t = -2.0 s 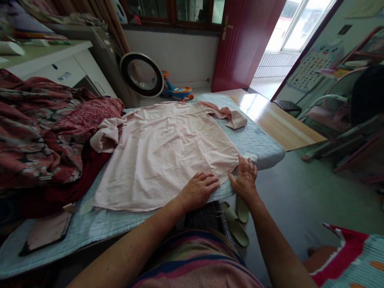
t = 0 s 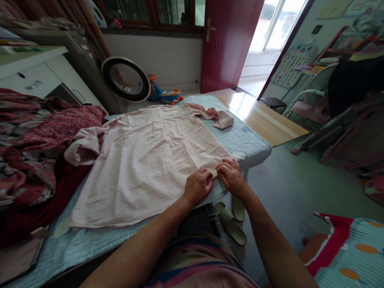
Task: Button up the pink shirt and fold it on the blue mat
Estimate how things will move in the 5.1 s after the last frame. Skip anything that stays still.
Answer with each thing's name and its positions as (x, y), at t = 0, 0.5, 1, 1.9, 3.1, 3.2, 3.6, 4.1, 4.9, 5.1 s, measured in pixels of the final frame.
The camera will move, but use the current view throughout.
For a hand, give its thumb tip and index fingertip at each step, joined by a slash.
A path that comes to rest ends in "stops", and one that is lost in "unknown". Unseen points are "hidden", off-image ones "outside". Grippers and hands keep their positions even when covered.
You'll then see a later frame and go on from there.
left hand: (211, 181)/(212, 180) (210, 176)/(212, 175) (207, 178)/(211, 175) (209, 176)/(215, 173) (210, 174)/(211, 176) stops
right hand: (219, 173)/(216, 174) (213, 173)/(210, 174) (216, 169)/(212, 169) (217, 171)/(210, 169) (223, 167)/(226, 163) (218, 168)/(225, 162) (215, 169)/(218, 166) (213, 169)/(211, 164) (211, 169)/(209, 169) (214, 167)/(212, 167)

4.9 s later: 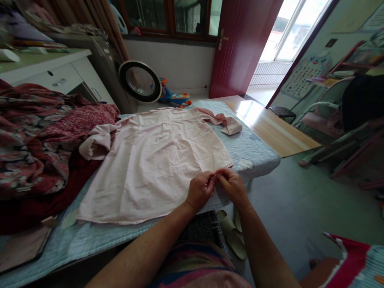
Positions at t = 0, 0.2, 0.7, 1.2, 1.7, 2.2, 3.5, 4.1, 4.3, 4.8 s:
left hand: (215, 179)/(217, 179) (214, 180)/(217, 180) (213, 181)/(217, 179) (213, 181)/(217, 180) (214, 181)/(218, 181) (218, 182)/(220, 181) (194, 209)/(199, 209) (194, 210)/(199, 210) stops
right hand: (217, 175)/(215, 175) (220, 173)/(218, 173) (225, 171)/(221, 166) (229, 172)/(223, 171) (232, 169)/(227, 169) (234, 163)/(233, 165) (214, 190)/(218, 183) (205, 197)/(214, 184) (210, 194)/(214, 184) (202, 202)/(204, 187)

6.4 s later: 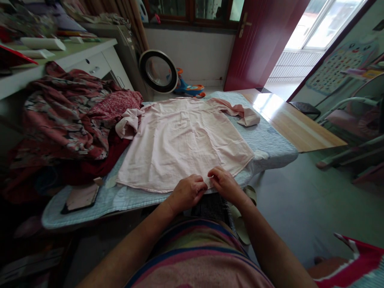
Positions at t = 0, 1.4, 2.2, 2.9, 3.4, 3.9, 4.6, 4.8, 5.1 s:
left hand: (203, 191)/(205, 193) (159, 197)/(165, 194) (140, 192)/(143, 191) (151, 193)/(153, 193) (154, 193)/(158, 191) (157, 193)/(159, 190) (157, 186)/(160, 187) (157, 185)/(161, 185) (158, 186)/(162, 184)
right hand: (215, 179)/(210, 179) (200, 183)/(193, 178) (171, 195)/(169, 196) (163, 192)/(163, 195) (164, 193)/(164, 194) (164, 189)/(164, 192) (163, 190)/(163, 189) (165, 189)/(165, 188) (166, 189)/(165, 185)

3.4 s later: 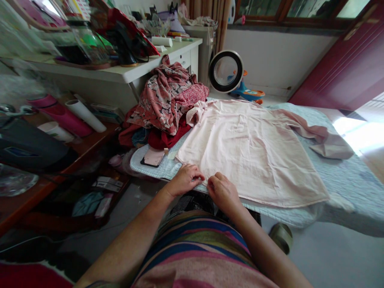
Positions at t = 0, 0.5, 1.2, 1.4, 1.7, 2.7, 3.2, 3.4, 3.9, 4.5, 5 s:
left hand: (202, 181)/(204, 181) (204, 182)/(206, 180) (207, 177)/(208, 178) (208, 176)/(209, 177) (207, 176)/(211, 177) (207, 175)/(209, 177) (213, 179)/(213, 177) (215, 178)/(213, 178) (214, 176)/(213, 178) (219, 179)/(216, 180) (219, 179)/(216, 180)
right hand: (209, 185)/(209, 186) (211, 182)/(209, 184) (210, 182)/(210, 181) (212, 182)/(211, 181) (212, 182)/(213, 178) (215, 180)/(214, 180) (216, 180)/(212, 179) (215, 180)/(214, 179) (216, 180)/(218, 184) (219, 180)/(217, 185) (221, 181)/(220, 186)

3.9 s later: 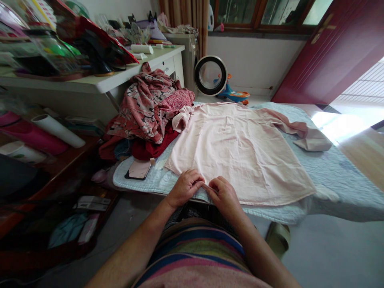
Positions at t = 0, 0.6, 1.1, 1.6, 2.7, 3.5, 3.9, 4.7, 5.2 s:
left hand: (204, 182)/(204, 185) (210, 185)/(207, 186) (209, 185)/(207, 187) (211, 186)/(209, 188) (218, 191)/(215, 191) (221, 192)/(219, 192) (220, 192)/(218, 192) (224, 192)/(222, 193) (223, 191)/(221, 193)
right hand: (207, 186)/(209, 191) (210, 185)/(209, 192) (212, 187)/(212, 192) (212, 187)/(213, 192) (221, 189)/(220, 193) (220, 191)/(220, 196) (221, 192)/(222, 195) (229, 193)/(228, 198) (228, 195)/(231, 199)

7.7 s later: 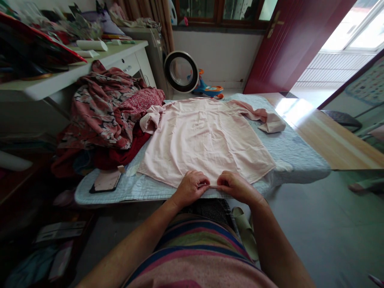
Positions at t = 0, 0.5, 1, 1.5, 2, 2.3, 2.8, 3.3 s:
left hand: (209, 187)/(209, 187) (215, 187)/(212, 187) (219, 188)/(217, 187) (219, 187)/(218, 188) (220, 185)/(218, 186) (221, 186)/(220, 186) (221, 185)/(219, 186) (221, 183)/(219, 185)
right hand: (218, 187)/(219, 189) (217, 185)/(218, 189) (221, 186)/(223, 189) (226, 184)/(223, 187) (225, 184)/(226, 187) (228, 184)/(226, 188) (234, 184)/(232, 187) (231, 185)/(233, 187)

